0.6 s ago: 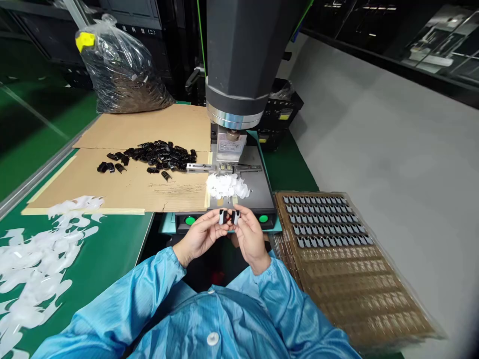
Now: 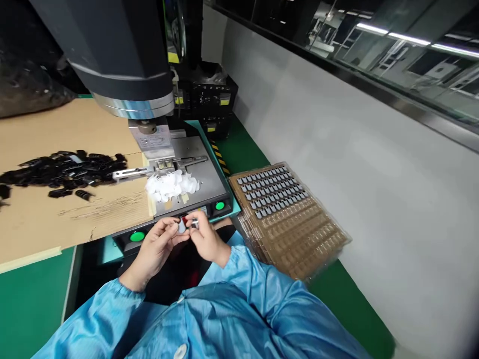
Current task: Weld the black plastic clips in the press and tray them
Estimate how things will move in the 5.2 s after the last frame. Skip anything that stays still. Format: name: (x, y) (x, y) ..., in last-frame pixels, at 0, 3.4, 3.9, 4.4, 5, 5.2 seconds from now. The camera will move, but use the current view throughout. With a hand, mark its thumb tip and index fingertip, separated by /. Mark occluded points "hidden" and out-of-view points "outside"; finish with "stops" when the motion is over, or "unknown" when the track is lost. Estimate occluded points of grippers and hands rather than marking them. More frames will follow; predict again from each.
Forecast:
black clip with white film: (181, 226) (307, 202) (306, 201) (299, 195) (306, 201) (306, 201)
black clip with white film: (193, 223) hidden hidden hidden (310, 199) (310, 199)
right hand: (189, 230)/(188, 218) (307, 206)/(308, 202) (309, 205)/(308, 200) (297, 194)/(298, 191) (196, 189)/(195, 180) (196, 186)/(195, 180)

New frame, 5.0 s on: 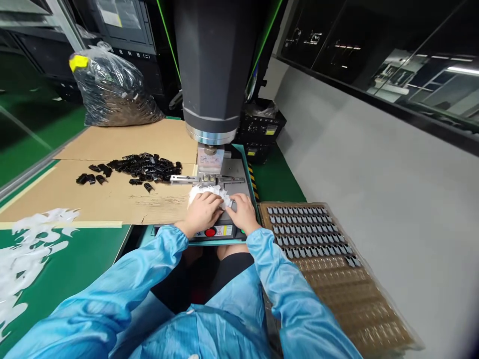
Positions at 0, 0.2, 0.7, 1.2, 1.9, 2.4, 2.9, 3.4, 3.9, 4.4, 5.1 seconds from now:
black plastic clip: hidden hidden hidden hidden hidden hidden (152, 189) (156, 193) (202, 178) hidden hidden
black plastic clip: hidden hidden hidden hidden hidden hidden (146, 180) (203, 177) (207, 177) stops
small white film piece: hidden hidden (235, 196) (213, 178) hidden hidden hidden hidden hidden hidden hidden
left hand: (220, 210)/(223, 204) (222, 207)/(225, 204) (215, 194)/(219, 194) (208, 182)/(209, 180) (187, 189)/(187, 179) (148, 189)/(152, 179) (154, 192)/(153, 190) (159, 197)/(161, 195) (205, 179)/(206, 175) (199, 190)/(198, 176) (171, 229)/(175, 204)
right hand: (228, 207)/(229, 199) (228, 205)/(228, 199) (236, 194)/(237, 197) (215, 181)/(211, 177) (212, 186)/(207, 178) (166, 183)/(164, 178) (163, 182)/(162, 180) (215, 182)/(212, 177) (216, 183)/(213, 176) (225, 190)/(224, 179) (250, 227)/(249, 209)

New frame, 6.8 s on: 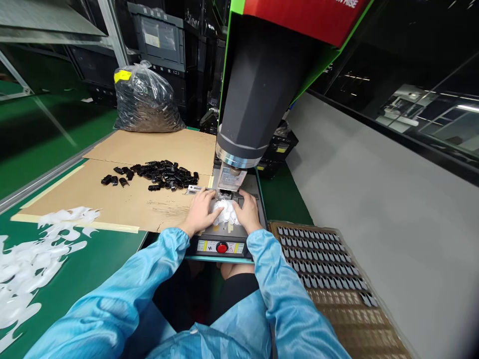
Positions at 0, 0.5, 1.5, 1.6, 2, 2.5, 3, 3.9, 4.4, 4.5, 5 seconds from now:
black plastic clip: (223, 193) (219, 189) (219, 237) (218, 237) (218, 238) (216, 240) (215, 242) (215, 244) stops
black plastic clip: (229, 194) (231, 190) (224, 240) (224, 240) (223, 240) (225, 241) (226, 243) (226, 245) (230, 248) (229, 252) (229, 255)
left hand: (222, 208)/(217, 193) (227, 192)/(225, 190) (220, 246)/(218, 236) (220, 246)/(218, 236) (220, 246)/(218, 236) (218, 243)/(217, 237) (212, 241)/(219, 234) (213, 243)/(220, 236) (214, 246)/(219, 238) (216, 249)/(216, 240) (219, 248)/(220, 245)
right hand: (235, 202)/(239, 191) (231, 192)/(232, 190) (223, 244)/(225, 233) (223, 244)/(225, 234) (222, 245)/(225, 235) (228, 242)/(230, 233) (231, 242)/(228, 231) (228, 245)/(229, 234) (226, 251)/(230, 241) (224, 250)/(227, 242) (222, 249)/(224, 248)

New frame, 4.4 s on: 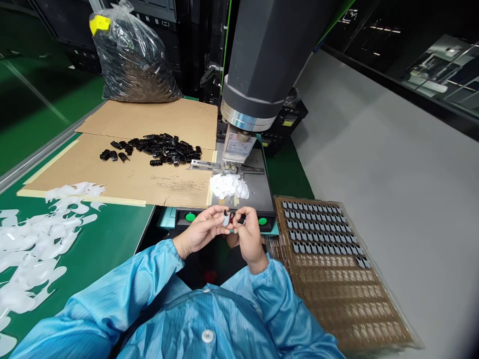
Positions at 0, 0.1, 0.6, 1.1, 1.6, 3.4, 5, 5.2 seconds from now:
black plastic clip: (226, 217) (228, 220) (227, 218) (229, 219) (230, 222) (357, 270) (352, 263) (352, 263)
black plastic clip: (241, 218) (241, 222) (240, 224) (240, 226) (242, 228) (368, 271) hidden hidden
left hand: (224, 217)/(228, 210) (226, 220)/(225, 212) (228, 219)/(229, 217) stops
right hand: (236, 222)/(239, 213) (233, 222)/(236, 214) (232, 221)/(233, 220) (232, 222)/(234, 222) (233, 223)/(235, 224) (352, 270)/(356, 265) (350, 267)/(351, 259) (336, 244)/(336, 237)

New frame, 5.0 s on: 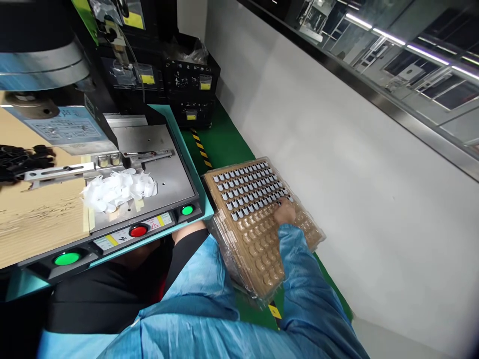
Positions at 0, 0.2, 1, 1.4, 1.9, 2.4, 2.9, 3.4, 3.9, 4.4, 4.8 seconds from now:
small white film piece: hidden hidden hidden hidden (75, 184) (106, 161) hidden hidden hidden hidden hidden
small white film piece: hidden hidden hidden hidden (155, 173) (151, 156) (125, 156) hidden hidden hidden hidden
right hand: (280, 206)/(280, 199) (265, 194)/(264, 188) (161, 188)/(155, 179) (157, 186)/(156, 179) (159, 167)/(154, 165) (150, 155)/(147, 146) (130, 154)/(127, 152) (140, 165)/(118, 153) (144, 169)/(136, 160) (140, 167)/(134, 159) (11, 217)/outside

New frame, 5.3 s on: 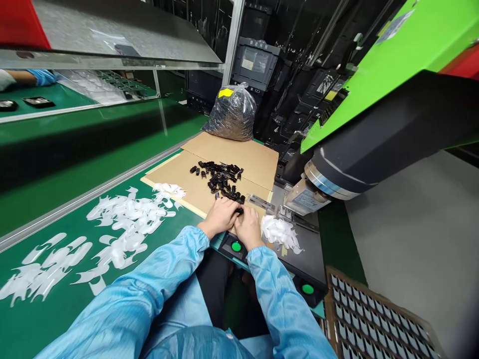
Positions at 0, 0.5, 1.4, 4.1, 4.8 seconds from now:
left hand: (239, 213)/(240, 210) (235, 216)/(241, 216) (254, 226)/(251, 221) (238, 244)/(245, 223) unknown
right hand: (241, 217)/(241, 207) (246, 211)/(243, 205) (295, 218)/(295, 214) unknown

